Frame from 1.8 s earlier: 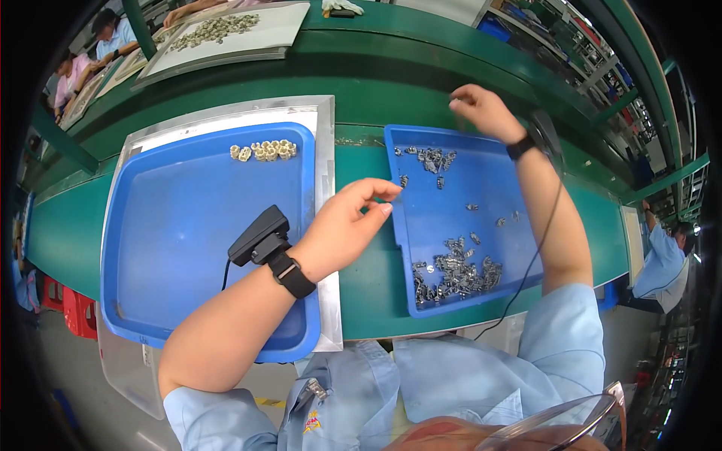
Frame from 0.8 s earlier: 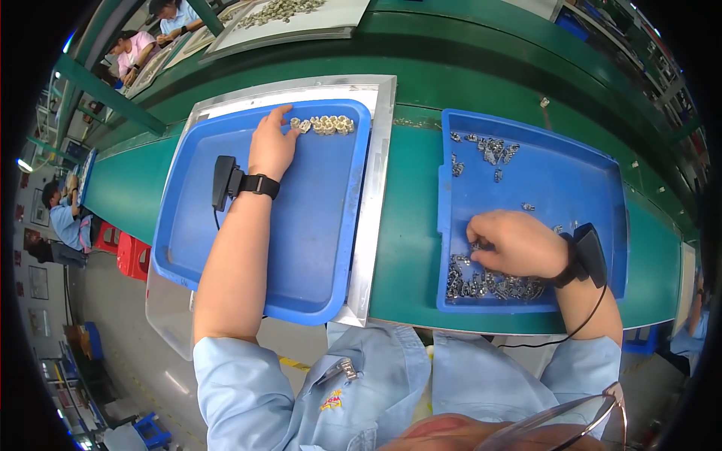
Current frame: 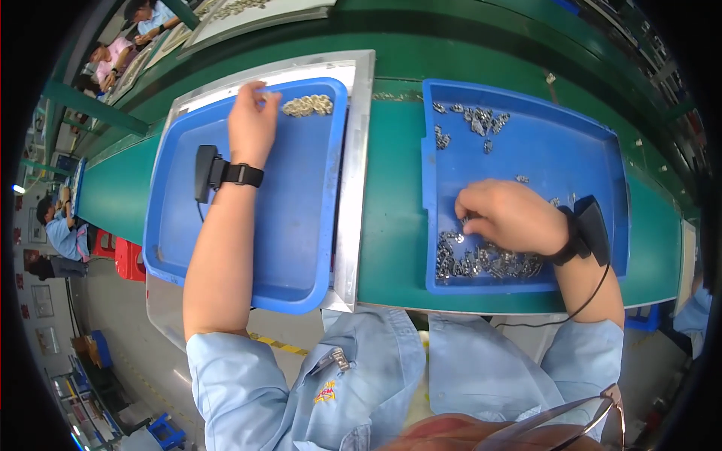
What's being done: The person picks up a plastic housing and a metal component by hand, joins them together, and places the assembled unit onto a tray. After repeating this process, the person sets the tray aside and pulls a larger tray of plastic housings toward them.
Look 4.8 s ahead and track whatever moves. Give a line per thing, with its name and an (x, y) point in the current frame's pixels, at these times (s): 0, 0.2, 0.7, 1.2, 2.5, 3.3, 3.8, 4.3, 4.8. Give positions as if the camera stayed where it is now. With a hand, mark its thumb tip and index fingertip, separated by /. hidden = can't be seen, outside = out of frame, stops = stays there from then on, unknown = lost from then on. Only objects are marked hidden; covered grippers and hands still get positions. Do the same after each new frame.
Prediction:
cream plastic housing: (259, 99) (320, 101) (429, 194) (426, 190) (432, 193) (431, 193) (430, 193) (432, 186) (429, 192)
small metal clip: (465, 220) (463, 216) (458, 207) (461, 199) hidden (461, 194) (472, 188) (468, 189) (464, 190)
left hand: (280, 101)/(269, 93) (342, 101)/(338, 81) (420, 216)/(441, 193) (420, 211)/(433, 188) (425, 215)/(438, 192) (422, 218)/(433, 197) (422, 219)/(434, 200) (421, 212)/(439, 189) (427, 225)/(426, 201)
right hand: (473, 231)/(470, 216) (474, 216)/(470, 205) (470, 210)/(463, 200) (469, 210)/(466, 193) (479, 172)/(467, 158) (473, 196)/(450, 182) (476, 195)/(453, 185) (470, 192)/(456, 185) (468, 199)/(460, 195)

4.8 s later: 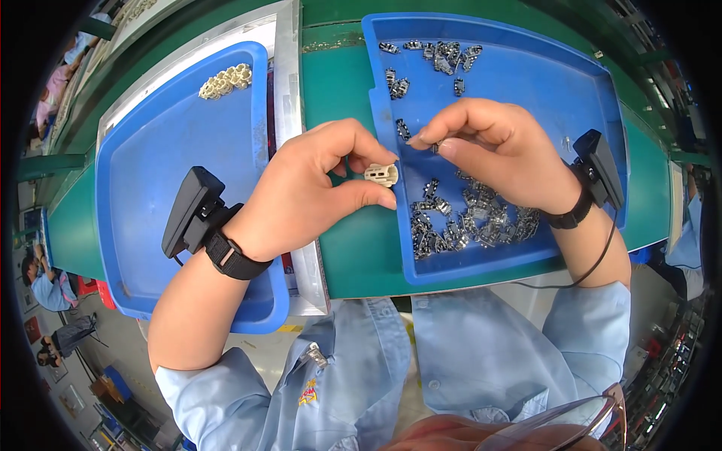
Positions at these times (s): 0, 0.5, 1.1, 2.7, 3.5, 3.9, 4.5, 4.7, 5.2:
cream plastic housing: (381, 175) (387, 181) (380, 187) outside outside stops
small metal clip: (434, 147) (417, 188) (404, 188) hidden hidden hidden hidden hidden hidden
cream plastic housing: (206, 91) (206, 91) (206, 91) (206, 91) (212, 88) (307, 79) (396, 145) (399, 151) (399, 156)
left hand: (390, 199)/(384, 168) (385, 208)/(383, 174) (387, 211)/(386, 177) (377, 119)/(374, 80) (224, 91)/(212, 87) (317, 91)/(300, 75) (392, 168)/(404, 130) (400, 173)/(407, 141) (402, 178)/(406, 146)
right hand: (440, 157)/(430, 155) (435, 204)/(436, 182) (422, 202)/(427, 186) outside (456, 116)/(444, 85) (442, 211)/(440, 191) (447, 158)/(447, 137) (446, 141)/(442, 122) (433, 138)/(419, 120)

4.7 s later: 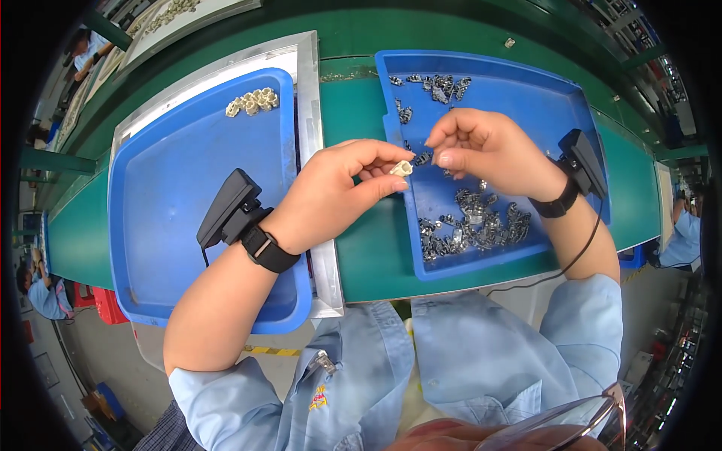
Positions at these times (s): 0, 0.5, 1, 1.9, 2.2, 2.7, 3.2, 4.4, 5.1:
cream plastic housing: (402, 169) (401, 173) (389, 171) (386, 176) (387, 179) (387, 181) (387, 187) (498, 41) (498, 41)
small metal clip: (422, 159) (417, 164) (419, 163) (406, 172) (406, 173) (406, 177) (402, 182) hidden hidden
cream plastic housing: (232, 109) (232, 109) (232, 109) (232, 109) (232, 109) (232, 109) (232, 109) (238, 108) (234, 94)
left hand: (403, 187)/(407, 161) (404, 192)/(407, 166) (395, 187)/(392, 162) (395, 193)/(382, 168) (396, 192)/(381, 169) (395, 194)/(382, 170) (394, 197)/(388, 170) (246, 112)/(236, 100) (224, 94)/(228, 92)
right hand: (440, 160)/(435, 145) (429, 157)/(417, 144) (438, 165)/(424, 153) (426, 182)/(422, 171) (427, 182)/(422, 171) (428, 184)/(423, 173) (416, 191)/(415, 177) (460, 20)/(470, 6) (424, 233)/(420, 210)

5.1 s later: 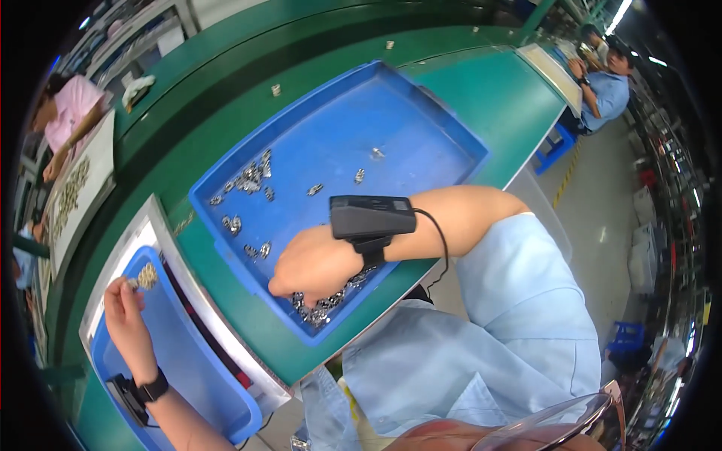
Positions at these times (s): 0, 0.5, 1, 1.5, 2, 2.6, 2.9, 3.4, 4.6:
cream plastic housing: (131, 283) (249, 300) (233, 287) (235, 292) (229, 299) (226, 304) (227, 304) (231, 304) hidden
small metal clip: hidden hidden hidden (257, 256) (259, 279) (256, 291) (256, 294) (261, 290) hidden
left hand: (125, 287)/(127, 282) (254, 309)/(243, 292) (231, 298)/(224, 274) (258, 303)/(247, 282) (264, 303)/(247, 290) (265, 302)/(246, 292) (265, 303)/(246, 292) (269, 304)/(249, 292) (145, 282)/(137, 277)
right hand: (308, 306)/(296, 289) (308, 308)/(303, 302) (272, 284)/(266, 282) (268, 265)/(266, 259) (275, 276)/(254, 270) (276, 291)/(253, 286) (276, 295)/(254, 290) (272, 297)/(255, 282) (248, 129)/(243, 114)

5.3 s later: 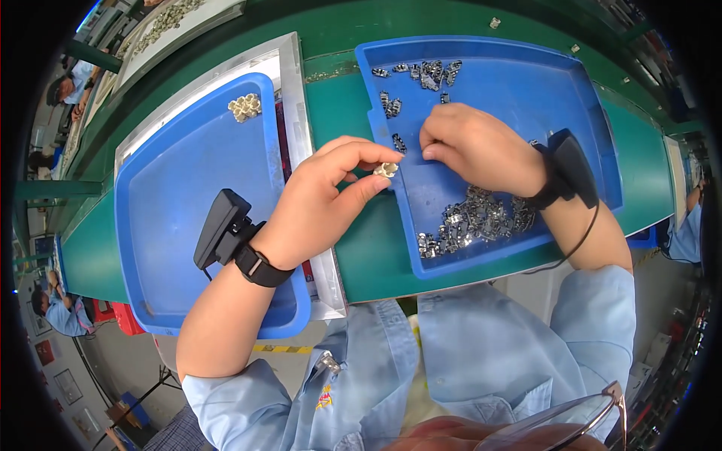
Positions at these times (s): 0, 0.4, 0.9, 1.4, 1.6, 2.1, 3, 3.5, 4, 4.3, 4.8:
cream plastic housing: (386, 170) (390, 171) (390, 171) (388, 178) (391, 179) (395, 190) (372, 115) (461, 18) (475, 18) stops
small metal clip: (421, 155) (425, 157) (420, 168) (414, 180) (411, 185) (403, 193) hidden hidden hidden hidden hidden
cream plastic housing: (233, 106) (233, 106) (233, 106) (233, 106) (233, 106) (233, 106) (233, 106) (246, 110) (235, 116) (265, 96) (377, 181)
small metal clip: (398, 142) (398, 142) (398, 142) (398, 142) (398, 142) (398, 142) (398, 142) (398, 142) (398, 142) (398, 142) (413, 149)
left hand: (383, 184)/(396, 158) (383, 189)/(396, 163) (382, 190)/(397, 162) (383, 199)/(393, 173) (384, 198)/(397, 174) (390, 205)/(402, 187) (358, 157)/(352, 110) (251, 118)/(240, 109) (241, 113)/(234, 113) (266, 103)/(261, 87) (388, 199)/(388, 169)
right hand: (433, 152)/(432, 141) (431, 161)/(423, 154) (437, 151)/(426, 146) (432, 182)/(426, 169) (429, 189)/(426, 171) (419, 199)/(420, 181) (401, 127)/(392, 96) (460, 19)/(464, 11) (440, 57)/(434, 39) (414, 145)/(407, 124) (425, 150)/(423, 145)

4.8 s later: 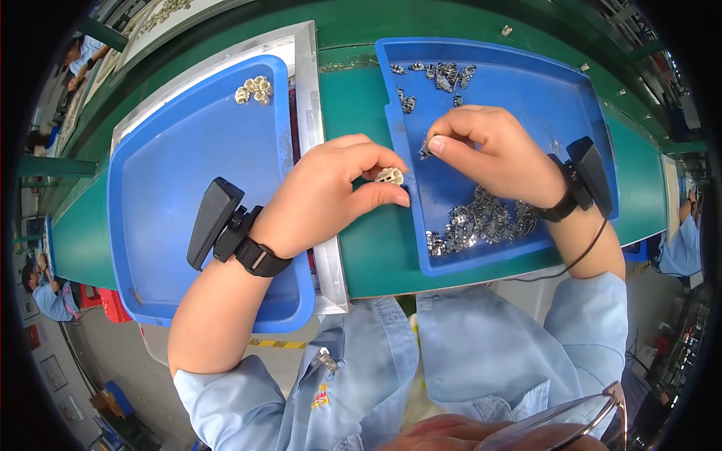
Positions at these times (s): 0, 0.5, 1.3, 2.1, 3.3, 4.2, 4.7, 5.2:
cream plastic housing: (389, 177) (386, 168) (397, 176) (412, 42) (519, 37) stops
small metal clip: (425, 149) (419, 166) (406, 179) hidden hidden hidden hidden hidden
cream plastic housing: (241, 96) (241, 96) (241, 96) hidden (237, 77) (392, 174) (390, 168) (393, 190)
small metal clip: hidden hidden hidden hidden (403, 103) (443, 128) (431, 161) (416, 183)
left hand: (398, 196)/(400, 167) (385, 186)/(385, 161) (391, 198)/(393, 178) (311, 107)/(296, 71) (244, 83)/(244, 80) (399, 187)/(405, 170) (390, 183)/(401, 156) (397, 203)/(396, 180)
right hand: (438, 151)/(435, 146) (441, 169)/(432, 158) (426, 185)/(419, 173) (417, 49)/(416, 38) (418, 106)/(411, 88) (446, 133)/(444, 120) (442, 174)/(431, 154) (435, 192)/(425, 173)

